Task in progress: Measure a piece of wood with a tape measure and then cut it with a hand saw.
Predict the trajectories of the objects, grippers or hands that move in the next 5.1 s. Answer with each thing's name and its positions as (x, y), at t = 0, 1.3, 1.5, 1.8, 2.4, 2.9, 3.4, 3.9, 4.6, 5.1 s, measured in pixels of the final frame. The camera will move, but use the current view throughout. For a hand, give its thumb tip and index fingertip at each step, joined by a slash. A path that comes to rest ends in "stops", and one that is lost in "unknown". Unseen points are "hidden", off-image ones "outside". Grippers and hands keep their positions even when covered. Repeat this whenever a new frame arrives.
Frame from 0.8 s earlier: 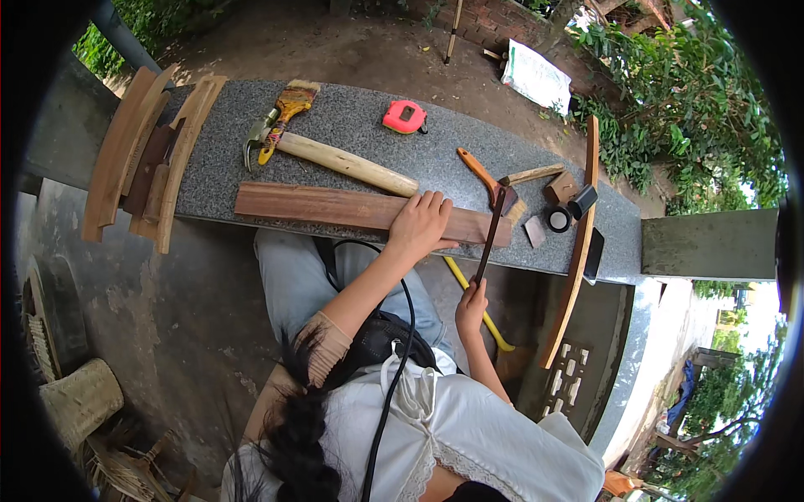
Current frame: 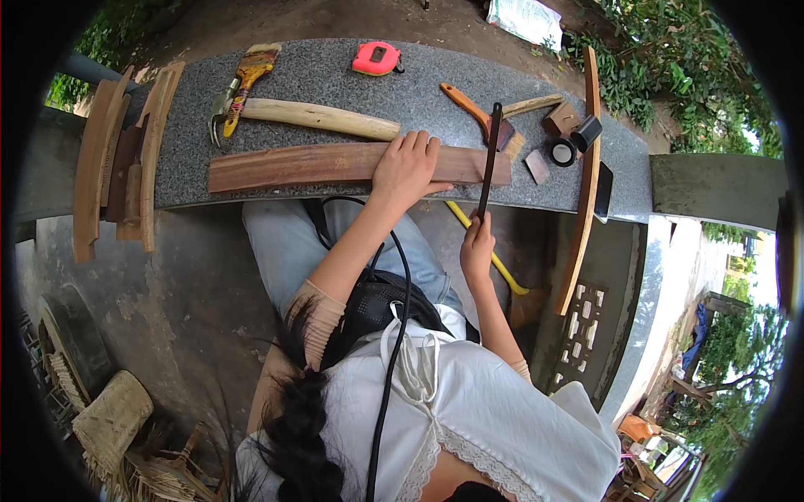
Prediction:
thin black hand saw blade: (489, 164) (480, 203) (485, 159) (476, 188) (474, 158) (473, 170) (472, 174) (477, 190) (479, 218) (476, 204)
right hand: (474, 223)/(474, 219) (471, 252)/(470, 246) (473, 217)/(475, 212) (468, 245)/(469, 239) (465, 219)/(468, 214) (465, 225)/(467, 220) (467, 227)/(470, 222) (465, 238)/(467, 232) (469, 260)/(468, 253) (467, 252)/(467, 248)

